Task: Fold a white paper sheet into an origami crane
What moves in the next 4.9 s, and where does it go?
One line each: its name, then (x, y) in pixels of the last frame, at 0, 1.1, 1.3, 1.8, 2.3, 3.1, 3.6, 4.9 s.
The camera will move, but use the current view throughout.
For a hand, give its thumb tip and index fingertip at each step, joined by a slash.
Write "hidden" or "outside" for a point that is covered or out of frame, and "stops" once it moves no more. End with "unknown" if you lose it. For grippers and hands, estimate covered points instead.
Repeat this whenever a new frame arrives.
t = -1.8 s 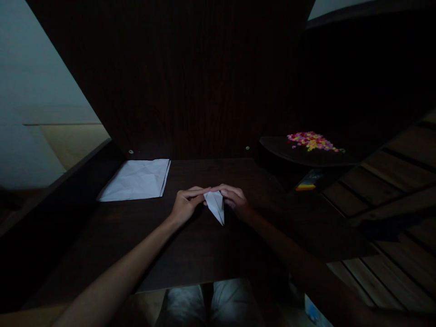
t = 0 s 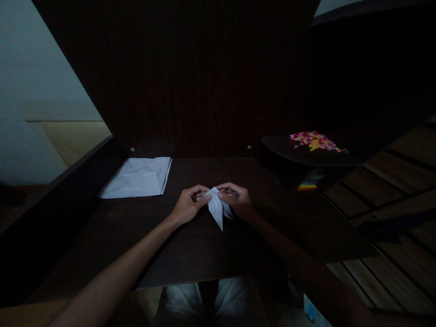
white folded origami paper: (217, 206) (218, 213) (218, 209) (210, 192) (210, 193) (216, 201) (213, 185) (213, 192)
left hand: (214, 197)/(213, 195) (216, 203)/(215, 202) (216, 201)/(214, 200) (208, 188)/(206, 188) (207, 188)/(207, 192) (213, 202)/(208, 210) (213, 195)/(212, 195) (215, 198)/(212, 194)
right hand: (218, 195)/(215, 190) (217, 197)/(216, 196) (218, 194)/(215, 194) (214, 194)/(213, 191) (215, 192)/(215, 192) (220, 189)/(221, 184) (215, 194)/(217, 194) (217, 192)/(219, 202)

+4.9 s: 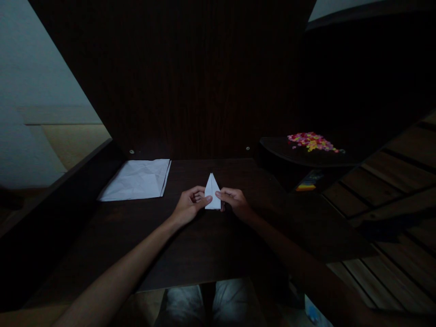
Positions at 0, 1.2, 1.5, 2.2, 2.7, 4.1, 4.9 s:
white folded origami paper: (213, 193) (217, 212) (216, 210) (211, 191) (212, 189) (221, 206) (215, 206)
left hand: (214, 199)/(211, 196) (217, 218)/(213, 216) (217, 209)/(218, 196) (211, 194)/(208, 187) (213, 198)/(211, 204) (220, 217)/(213, 218) (213, 199)/(212, 204)
right hand: (217, 193)/(218, 203) (215, 191)/(220, 205) (218, 189)/(220, 203) (213, 194)/(216, 203) (214, 193)/(213, 202) (221, 189)/(221, 205) (221, 185)/(222, 201)

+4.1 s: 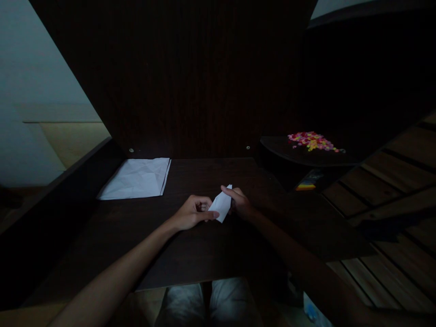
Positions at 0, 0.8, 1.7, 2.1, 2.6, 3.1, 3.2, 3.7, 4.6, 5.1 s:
white folded origami paper: (221, 205) (215, 205) (213, 195) (215, 187) (212, 180) (211, 178) (212, 182) (212, 193) (210, 199) (214, 195)
left hand: (221, 216)/(213, 217) (213, 199)/(212, 203) (207, 194)/(205, 199) (213, 197)/(208, 185) (210, 195)/(204, 190) (208, 192)/(210, 193) (207, 190)/(210, 193) (210, 197)/(209, 190) (211, 200)/(203, 186) (213, 197)/(207, 188)
right hand: (221, 188)/(221, 204) (221, 184)/(222, 200) (217, 192)/(219, 200) (218, 186)/(219, 189) (219, 190)/(219, 180) (222, 188)/(216, 190) (223, 187)/(215, 192) (215, 198)/(212, 185) (213, 200)/(212, 187) (216, 194)/(220, 182)

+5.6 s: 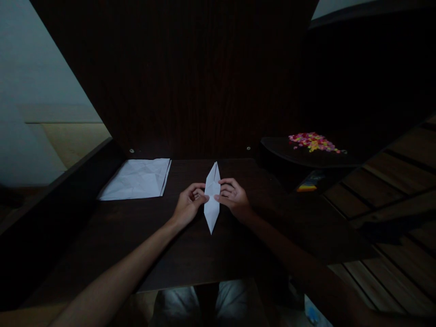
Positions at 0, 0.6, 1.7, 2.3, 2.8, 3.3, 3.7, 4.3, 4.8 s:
left hand: (210, 197)/(207, 188) (212, 198)/(210, 193) (208, 197)/(211, 196) (209, 196)/(213, 190) (211, 197)/(212, 188) (207, 192)/(210, 190) (206, 194)/(208, 189) (209, 194)/(204, 184) (207, 194)/(202, 184)
right hand: (215, 198)/(220, 184) (215, 198)/(218, 186) (217, 198)/(217, 196) (219, 198)/(218, 194) (218, 197)/(217, 192) (217, 194)/(216, 191) (218, 195)/(217, 188) (218, 193)/(218, 175) (217, 194)/(214, 190)

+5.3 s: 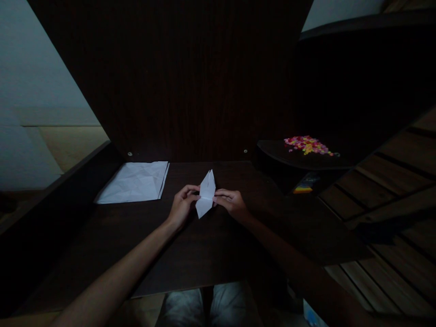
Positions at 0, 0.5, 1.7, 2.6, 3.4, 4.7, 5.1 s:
white folded origami paper: (206, 194) (210, 185) (212, 188) (214, 188) (214, 189) (210, 193) (211, 200)
left hand: (200, 197)/(199, 190) (205, 195)/(203, 190) (208, 198)/(209, 191) (210, 202)/(213, 193) (209, 199)/(213, 195) (206, 197)/(211, 188) (209, 200)/(212, 186)

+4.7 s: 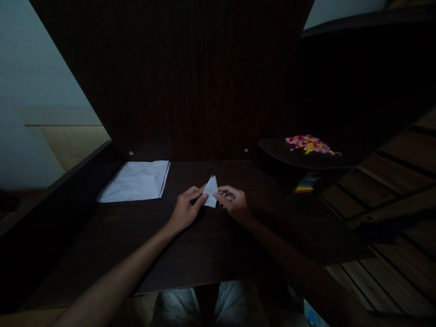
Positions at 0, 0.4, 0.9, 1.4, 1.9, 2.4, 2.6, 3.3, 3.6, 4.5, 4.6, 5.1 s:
white folded origami paper: (211, 193) (212, 199) (210, 205) (210, 211) (205, 200) (204, 203) (204, 202) (207, 197) (209, 191) stops
left hand: (207, 196)/(211, 187) (209, 199)/(213, 185) (209, 203)/(213, 190) (214, 204)/(216, 197) (209, 196)/(204, 202) (207, 193)/(203, 198) (206, 193)/(202, 198) (208, 195)/(206, 191) (212, 200)/(209, 193) (210, 200)/(207, 190) (212, 200)/(209, 193) (212, 208)/(209, 199)
right hand: (215, 195)/(214, 193) (215, 192)/(215, 195) (215, 191)/(215, 197) (213, 197)/(215, 202) (208, 205)/(211, 206) (207, 209)/(209, 208) (208, 209)/(209, 207) (211, 200)/(211, 201) (214, 196)/(213, 197) (212, 197)/(213, 197) (212, 196)/(214, 197) (210, 201)/(213, 199)

